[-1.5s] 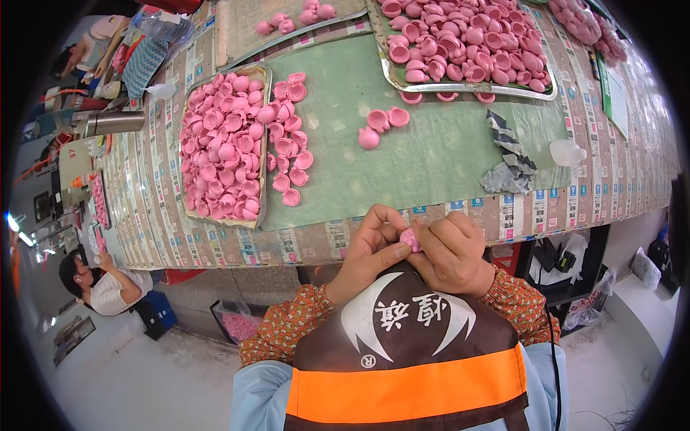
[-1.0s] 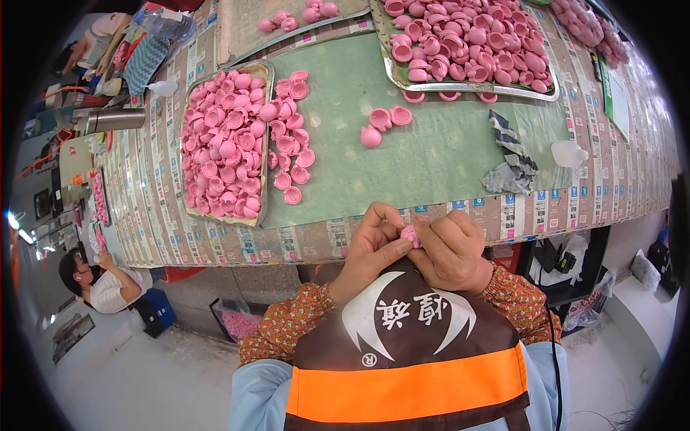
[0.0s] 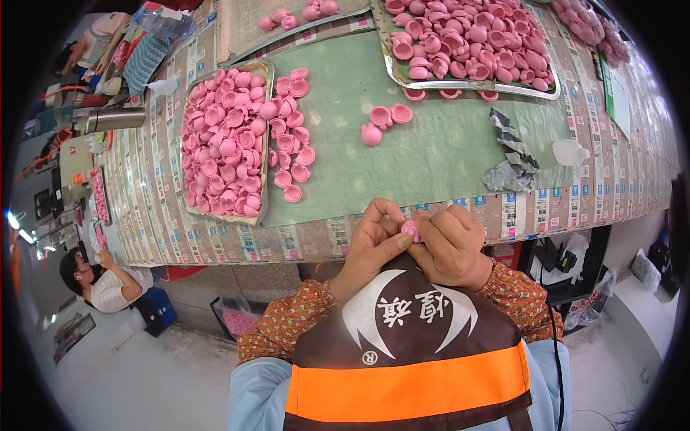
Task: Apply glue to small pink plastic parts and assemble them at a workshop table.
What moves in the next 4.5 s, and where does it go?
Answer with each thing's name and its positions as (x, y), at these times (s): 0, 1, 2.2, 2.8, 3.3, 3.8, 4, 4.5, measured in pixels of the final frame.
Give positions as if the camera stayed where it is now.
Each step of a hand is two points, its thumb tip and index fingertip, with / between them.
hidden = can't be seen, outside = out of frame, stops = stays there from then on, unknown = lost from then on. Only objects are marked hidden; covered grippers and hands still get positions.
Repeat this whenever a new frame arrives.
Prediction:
pink plastic ball: (411, 231) (403, 219) (403, 215) (404, 204) (271, 26) (252, 37) (261, 35) (261, 35)
left hand: (407, 236)/(398, 219) (397, 224)/(393, 203) (391, 216)/(398, 208) (396, 203)/(399, 190) (279, 27)/(268, 24) (268, 42)/(258, 35) (277, 62)/(272, 50) (272, 129)/(274, 122)
right hand: (418, 237)/(419, 223) (410, 231)/(408, 199) (405, 233)/(414, 202) (409, 219)/(414, 189) (536, 197)/(554, 177) (570, 178)/(591, 167) (562, 163)/(586, 152) (569, 152)/(574, 147)

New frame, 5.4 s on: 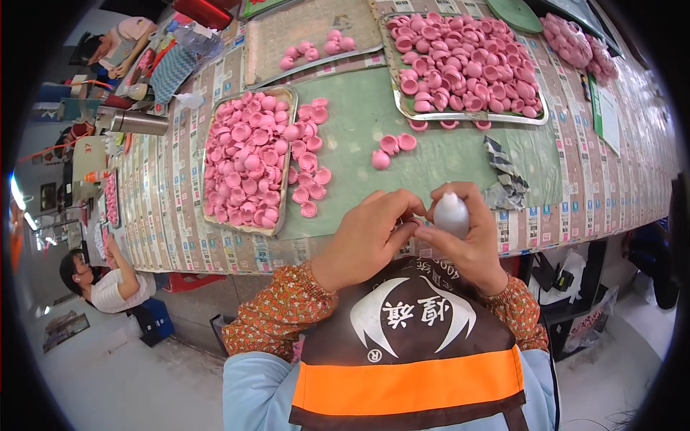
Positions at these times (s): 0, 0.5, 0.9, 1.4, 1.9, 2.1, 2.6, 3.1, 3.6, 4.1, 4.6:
translucent glue bottle: (451, 215) (455, 214) (441, 216) (440, 213) (490, 217) (477, 241) (463, 264) (460, 268) (458, 265) (478, 243) (476, 243)
pink plastic half shell: hidden (423, 234) (402, 227) (396, 218) (405, 219) (403, 223) (407, 230) (411, 234) (411, 235) (400, 235) (386, 233)
left hand: (409, 223)/(415, 209) (413, 235)/(415, 220) (404, 242)/(400, 209) (394, 228)/(398, 205) (396, 224)/(409, 201) (392, 229)/(409, 209) (397, 240)/(411, 213) (402, 243)/(414, 219) (403, 243)/(414, 220) (391, 238)/(406, 224) (382, 243)/(388, 219)
right hand: (426, 227)/(441, 197) (429, 225)/(440, 202) (417, 223)/(434, 197) (419, 218)/(435, 195) (474, 230)/(484, 196) (465, 259)/(476, 222) (448, 280)/(458, 253) (444, 281)/(452, 254) (442, 279)/(453, 253) (463, 265)/(477, 222) (461, 265)/(472, 225)

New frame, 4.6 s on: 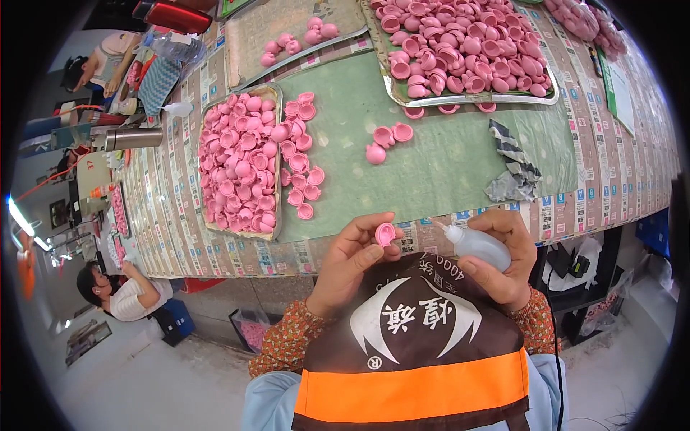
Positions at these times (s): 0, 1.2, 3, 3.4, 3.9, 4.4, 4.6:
translucent glue bottle: (480, 248) (460, 269) (466, 272) (461, 271) (464, 271) (465, 269) (484, 253)
pink plastic half shell: (385, 234) (396, 228) (401, 233) stops
left hand: (380, 245)/(387, 217) (380, 235)/(403, 207) (387, 235)/(410, 216) unknown
right hand: (464, 268)/(477, 223) (443, 282)/(455, 250) (448, 284)/(460, 255) (444, 282)/(455, 255) (446, 283)/(457, 255) (446, 282)/(458, 254) (470, 275)/(481, 229)

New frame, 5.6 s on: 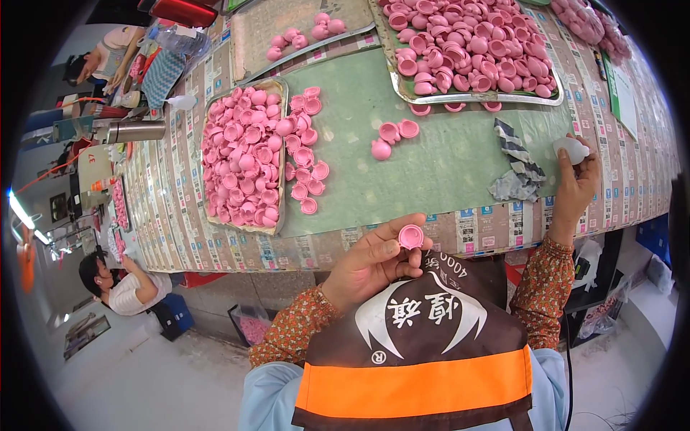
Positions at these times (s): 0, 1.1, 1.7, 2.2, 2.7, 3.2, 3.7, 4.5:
pink plastic half shell: (411, 237) (404, 230) (406, 227) (402, 221) (387, 211) (391, 213) (403, 222) (416, 235)
pink plastic half shell: (409, 128) (409, 128) (409, 128) (409, 128) (408, 129) (448, 180) (446, 174) (424, 238)
grey and black striped rag: (521, 168) (518, 165) (423, 216) (503, 172) (524, 164) stops
left hand: (394, 244)/(419, 217) (384, 229)/(414, 219) (393, 227)/(416, 218) (390, 226)/(406, 208) (372, 219)/(389, 196) (373, 218)/(394, 195) (393, 236)/(399, 203) (414, 252)/(413, 221)
right hand: (564, 150)/(575, 139) (529, 169)/(535, 150) (452, 237)/(448, 217) (516, 182)/(518, 166) (426, 143)/(423, 127) (459, 188)/(454, 174) (450, 181)/(461, 168) (432, 250)/(434, 227)

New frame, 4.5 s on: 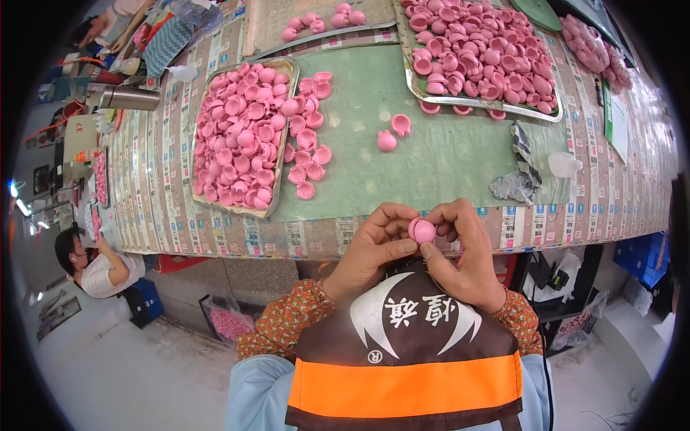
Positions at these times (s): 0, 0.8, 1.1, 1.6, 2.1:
right hand: (431, 245)/(436, 221) (428, 251)/(434, 224) (429, 250)/(435, 228) (425, 241)/(434, 207) (421, 245)/(425, 219)

